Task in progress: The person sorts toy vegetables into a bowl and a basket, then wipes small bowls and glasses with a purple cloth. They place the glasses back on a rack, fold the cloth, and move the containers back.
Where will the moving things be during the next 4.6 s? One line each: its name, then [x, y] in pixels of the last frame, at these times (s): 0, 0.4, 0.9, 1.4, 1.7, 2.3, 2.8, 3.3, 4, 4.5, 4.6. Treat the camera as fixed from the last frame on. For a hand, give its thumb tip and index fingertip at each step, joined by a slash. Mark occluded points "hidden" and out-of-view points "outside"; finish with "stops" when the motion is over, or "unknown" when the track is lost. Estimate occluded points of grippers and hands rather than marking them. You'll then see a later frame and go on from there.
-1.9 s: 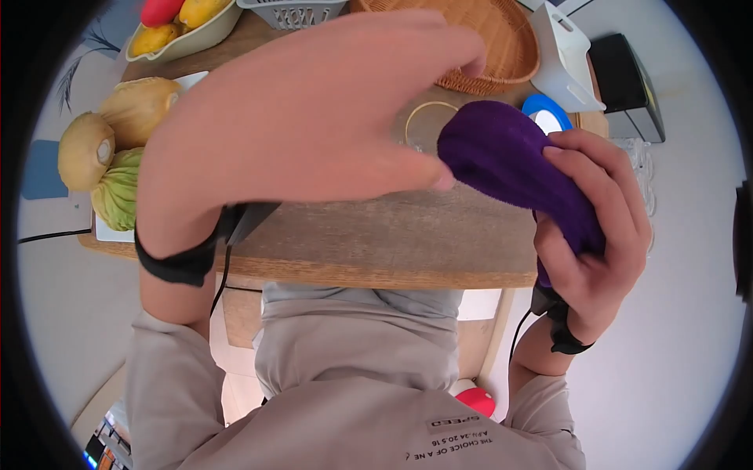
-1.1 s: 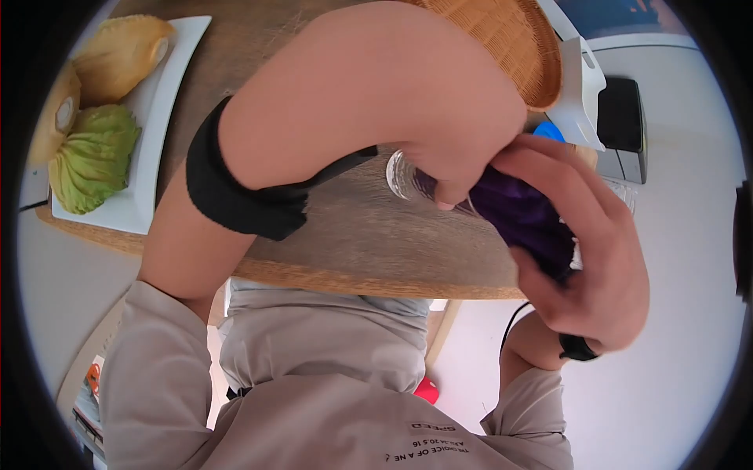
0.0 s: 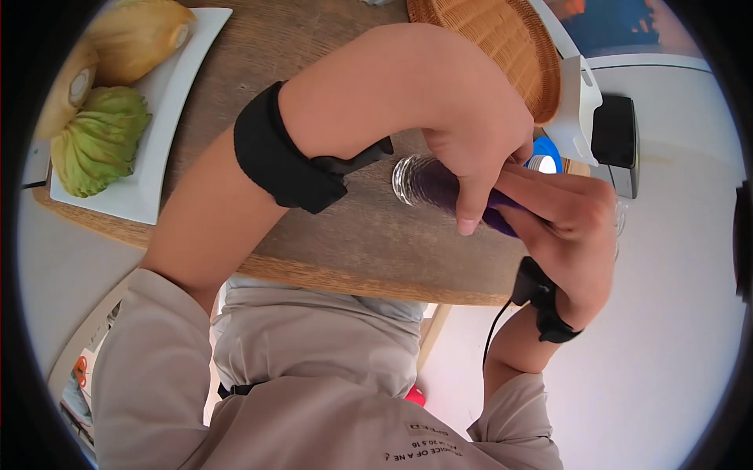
purple cloth: [476, 200] [516, 218] [636, 201] [484, 238] [476, 234] [510, 268] [449, 316] [420, 250] [429, 322] [639, 212] [580, 168]
gold-rimmed clear glass: [441, 184] [442, 186] [458, 182] [500, 199] stops
left hand: [456, 221]/[481, 167] [459, 233]/[484, 165] [460, 220]/[488, 155] [492, 284]/[560, 192] [450, 365]/[477, 296] [457, 271]/[473, 256] [343, 312]/[374, 291] [333, 264]/[354, 236] [287, 312]/[312, 299] unknown
right hand: [503, 208]/[492, 181] [583, 248]/[570, 207] [639, 265]/[650, 250] [493, 248]/[515, 230] [495, 234]/[510, 216] [536, 293]/[535, 289] [513, 304]/[529, 288] [471, 276]/[482, 252] [518, 339]/[514, 324] [657, 258]/[664, 241] [608, 243]/[613, 230]

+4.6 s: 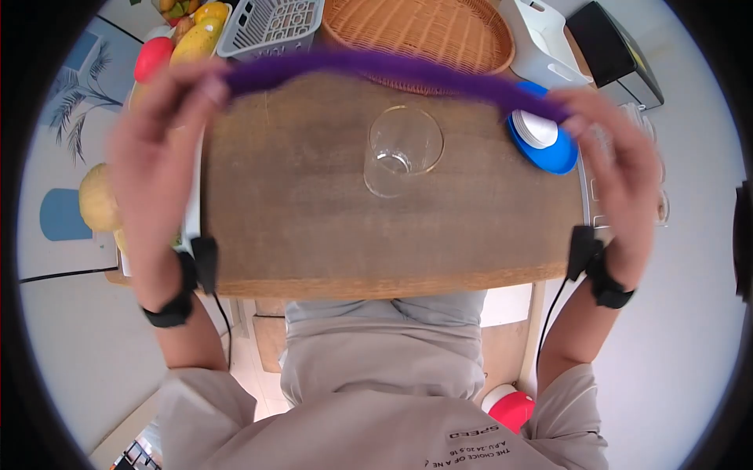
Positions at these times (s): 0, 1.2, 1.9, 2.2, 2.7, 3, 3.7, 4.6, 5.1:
purple cloth: [388, 67] [378, 165] [374, 147] [359, 149] [377, 168] [341, 199] [452, 188] [450, 188] [463, 168]
gold-rimmed clear glass: [400, 150] [370, 140] [340, 153] [338, 167] [322, 168] [344, 174] [349, 174] [377, 205] [463, 213]
left hand: [212, 93]/[216, 68] [359, 199]/[363, 155] [336, 159]/[359, 148] [293, 138]/[337, 132] [362, 212]/[347, 165] [355, 220]/[349, 183] [369, 203]/[350, 126] [384, 230]/[336, 142] [406, 168]/[426, 162]
right hand: [574, 124]/[568, 104] [374, 181]/[409, 113] [344, 223]/[402, 145] [349, 208]/[403, 152] [368, 220]/[396, 135] [366, 197]/[391, 133] [488, 193]/[468, 193] [459, 197]/[429, 187] [484, 264]/[547, 184]

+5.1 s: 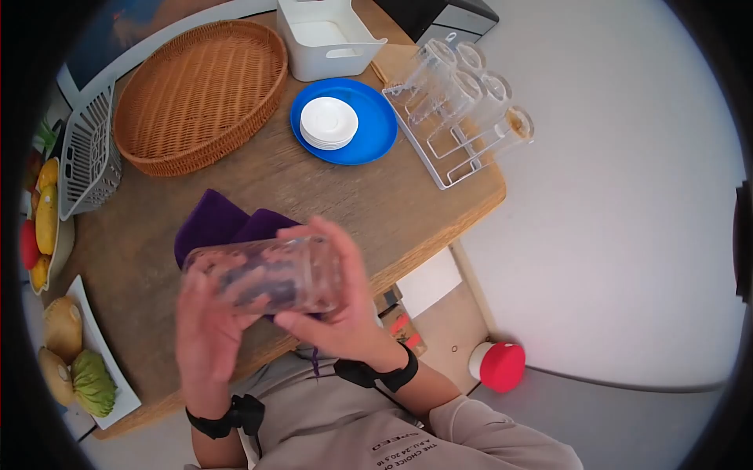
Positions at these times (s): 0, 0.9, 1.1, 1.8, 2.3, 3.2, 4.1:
purple cloth: [229, 229] [229, 229] [229, 229] [229, 229] [229, 229] [187, 263] [188, 245]
gold-rimmed clear glass: [265, 276] [496, 136] [472, 139] [462, 149] stops
gold-rimmed clear glass: [453, 100] [453, 100] [453, 100] [448, 96] [535, 64] [205, 332] [193, 301]
left hand: [188, 275]/[214, 249] [228, 296]/[220, 260] [202, 293]/[200, 262] [196, 296]/[179, 269] [214, 319]/[195, 281] [224, 353]/[177, 304] [131, 255]/[125, 238]
right hand: [284, 326]/[316, 211] [499, 136]/[541, 128] [472, 140]/[508, 124] [453, 103]/[458, 62] [549, 72]/[576, 31] [272, 246]/[256, 215] [270, 239]/[255, 215]

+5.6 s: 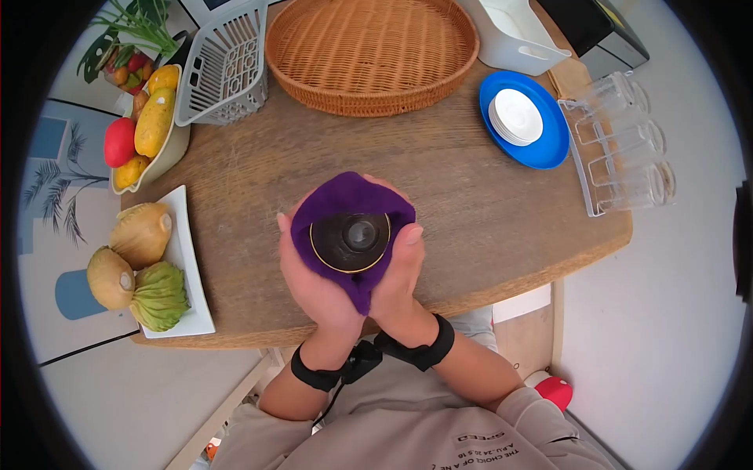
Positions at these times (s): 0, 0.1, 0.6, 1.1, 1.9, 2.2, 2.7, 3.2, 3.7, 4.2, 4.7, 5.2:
purple cloth: [351, 202] [349, 197] [374, 246] [370, 238] [430, 221] [428, 180] stops
gold-rimmed clear glass: [352, 240] [351, 234] [352, 227] [323, 223] [334, 235] [352, 240] [686, 191] [653, 142] [623, 141] stops
gold-rimmed clear glass: [602, 98] [602, 98] [602, 98] [602, 98] [602, 98] [602, 98] [602, 98] [602, 98] [602, 98] [609, 98] [665, 62] [296, 228]
left hand: [278, 221]/[319, 195] [281, 216]/[323, 194] [302, 224]/[320, 193] [369, 237]/[312, 188] [316, 246]/[283, 204] [270, 221]/[317, 214] [346, 210]/[388, 207] [346, 211]/[382, 214] [346, 213]/[374, 215] [344, 210]/[374, 214] [356, 215]/[382, 213] [322, 262]/[272, 205]
right hand: [410, 220]/[361, 188] [407, 215]/[358, 196] [399, 213]/[359, 204] [417, 202]/[366, 191] [457, 210]/[442, 199] [459, 272]/[499, 191] [689, 192]/[718, 211] [653, 132]/[687, 129] [625, 143]/[645, 123] [621, 101]/[618, 63] unknown

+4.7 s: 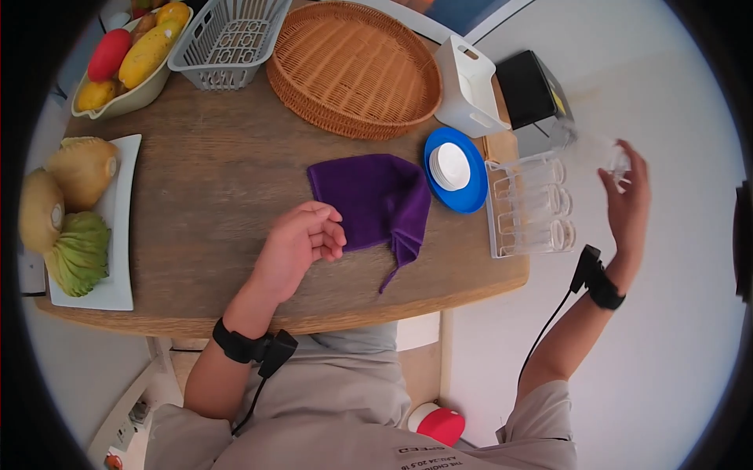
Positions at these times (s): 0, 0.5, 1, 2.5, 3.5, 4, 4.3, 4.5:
purple cloth: [373, 202] [373, 202] [377, 206] [292, 180] [282, 193] [283, 196] [276, 190] [273, 191]
gold-rimmed clear glass: [591, 148] [261, 209] [285, 192] [288, 201] [284, 200] [287, 219] [287, 216] [291, 209]
left hand: [322, 210]/[339, 215] [285, 245]/[249, 179] [308, 239]/[277, 164] [260, 223]/[260, 213] [245, 220]/[256, 184] [231, 216]/[261, 172] [229, 205]/[255, 177] [206, 198]/[258, 160]
right hand: [600, 172]/[614, 142] [340, 260]/[351, 220] [433, 232]/[440, 226] [326, 263]/[334, 248] [337, 196]/[313, 172] [349, 218]/[325, 162] [353, 219]/[328, 160] [373, 209]/[327, 157]

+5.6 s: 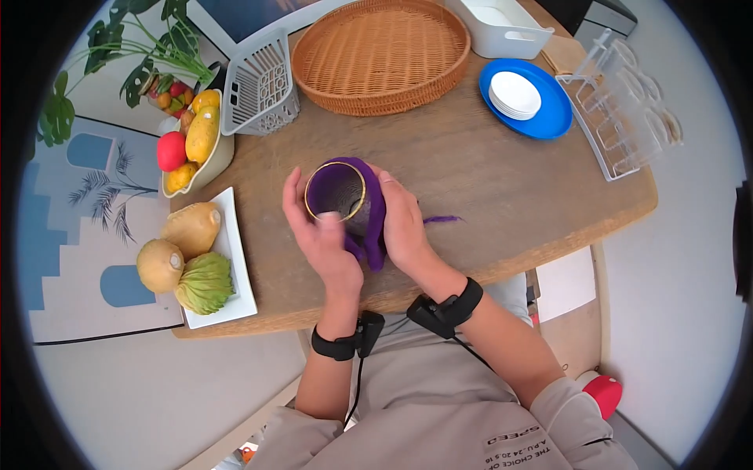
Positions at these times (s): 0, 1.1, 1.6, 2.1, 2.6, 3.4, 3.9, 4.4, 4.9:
purple cloth: [367, 217] [424, 210] [424, 210] [433, 182] [461, 179] stops
gold-rimmed clear glass: [338, 196] [343, 202] [393, 205] [318, 235] [420, 222] [599, 31] [586, 57] stops
left hand: [325, 199]/[313, 172] [331, 197]/[279, 158] [424, 230]/[397, 164] [305, 249]/[266, 203] [344, 201]/[371, 184] [370, 183]/[420, 176] [370, 187]/[418, 176] [374, 186]/[422, 176] [431, 204]/[463, 206]
right hand: [389, 172]/[358, 168] [415, 270]/[416, 222] [424, 262]/[442, 204] [468, 220]/[466, 182] [458, 263]/[477, 174] [607, 23]/[614, 6] [597, 50]/[601, 24] [661, 121]/[667, 116] unknown

